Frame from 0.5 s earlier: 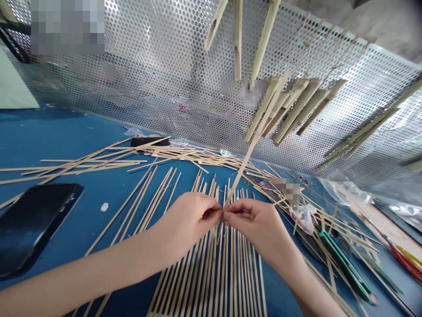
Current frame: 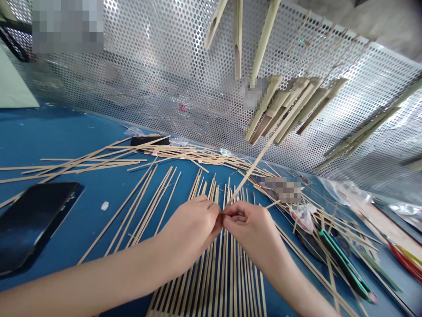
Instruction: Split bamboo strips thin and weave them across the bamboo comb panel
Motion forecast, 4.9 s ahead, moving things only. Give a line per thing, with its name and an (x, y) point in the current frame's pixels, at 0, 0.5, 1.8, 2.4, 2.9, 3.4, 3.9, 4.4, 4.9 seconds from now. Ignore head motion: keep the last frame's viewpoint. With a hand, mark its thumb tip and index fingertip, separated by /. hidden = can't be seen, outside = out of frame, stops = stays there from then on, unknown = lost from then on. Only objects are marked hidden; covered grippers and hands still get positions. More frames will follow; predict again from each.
flat bamboo strip: (249, 173) (236, 168) (238, 170) (226, 188) (220, 193) (221, 195) (226, 193) (229, 193) (231, 184)
left hand: (220, 217)/(217, 227) (219, 210)/(218, 222) (223, 219)/(217, 231) (229, 201)/(222, 212) (222, 198)/(221, 204) (223, 203)/(223, 214) (228, 205)/(230, 217) (226, 214)/(228, 224) (221, 212)/(220, 224)
right hand: (227, 218)/(222, 222) (227, 215)/(220, 216) (227, 208)/(225, 211) (229, 206)/(218, 195) (225, 211)/(216, 207) (226, 215)/(211, 205) (229, 206)/(223, 200) (230, 213)/(224, 204) (228, 215)/(218, 207)

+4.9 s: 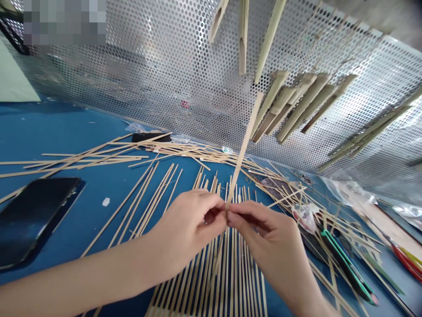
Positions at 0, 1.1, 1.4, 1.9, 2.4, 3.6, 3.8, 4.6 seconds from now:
flat bamboo strip: (234, 182) (237, 191) (231, 197) (242, 209) (236, 217) (230, 219) (230, 221) (228, 231)
left hand: (224, 211)/(222, 223) (222, 217)/(221, 230) (231, 215)/(227, 229) (240, 231)/(238, 240) (239, 236)/(235, 245) (230, 200)/(233, 206) (230, 202)/(232, 208) (228, 216)/(228, 229)
right hand: (231, 214)/(221, 206) (235, 215)/(229, 219) (234, 207)/(227, 208) (241, 205)/(243, 217) (237, 205)/(233, 196) (231, 213)/(222, 221) (230, 215)/(223, 226) (225, 225)/(230, 246)

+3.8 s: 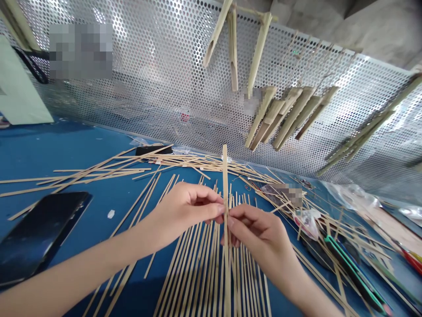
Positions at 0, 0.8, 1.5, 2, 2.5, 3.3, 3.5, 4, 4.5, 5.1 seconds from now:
flat bamboo strip: (226, 226) (225, 236) (227, 237) (231, 235) (230, 239) (230, 241) (231, 242) (233, 239) (232, 239) (232, 219)
left hand: (226, 209)/(228, 214) (225, 222)/(225, 234) (228, 222)/(220, 234) (229, 221)/(224, 239) (226, 225)/(220, 240) (229, 242)/(213, 261) (231, 244)/(219, 268) (231, 245)/(211, 265) (226, 247)/(212, 261) (235, 220)/(229, 234)
right hand: (227, 221)/(220, 231) (223, 230)/(229, 251) (231, 232)/(228, 255) (229, 225)/(233, 241) (231, 235)/(242, 255) (236, 254)/(256, 272) (235, 253)/(252, 275) (236, 257)/(262, 275) (237, 260)/(260, 275) (237, 210)/(237, 232)

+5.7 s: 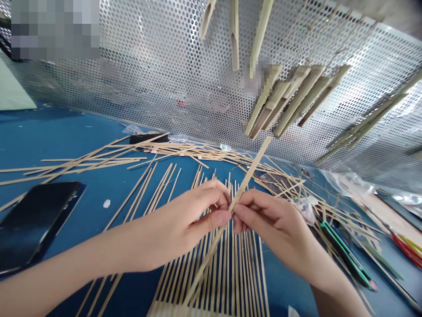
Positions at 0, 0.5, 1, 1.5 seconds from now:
flat bamboo strip: (229, 214) (231, 215) (234, 215) (238, 221)
left hand: (230, 210)/(228, 224) (237, 218)/(234, 231) (240, 218)/(234, 235) (239, 219)/(233, 222)
right hand: (236, 207)/(237, 224) (237, 213)/(232, 211) (237, 210)/(241, 219) (241, 231)/(232, 238)

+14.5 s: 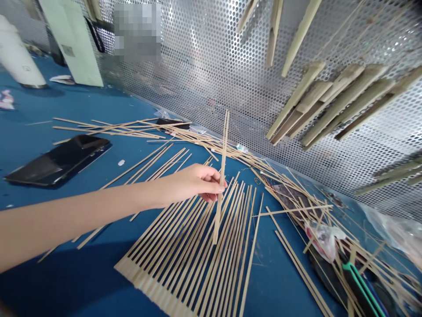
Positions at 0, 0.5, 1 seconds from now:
flat bamboo strip: (222, 179) (225, 163) (204, 117)
left hand: (227, 189)/(228, 190) (229, 176)/(232, 176) (209, 139)/(213, 143)

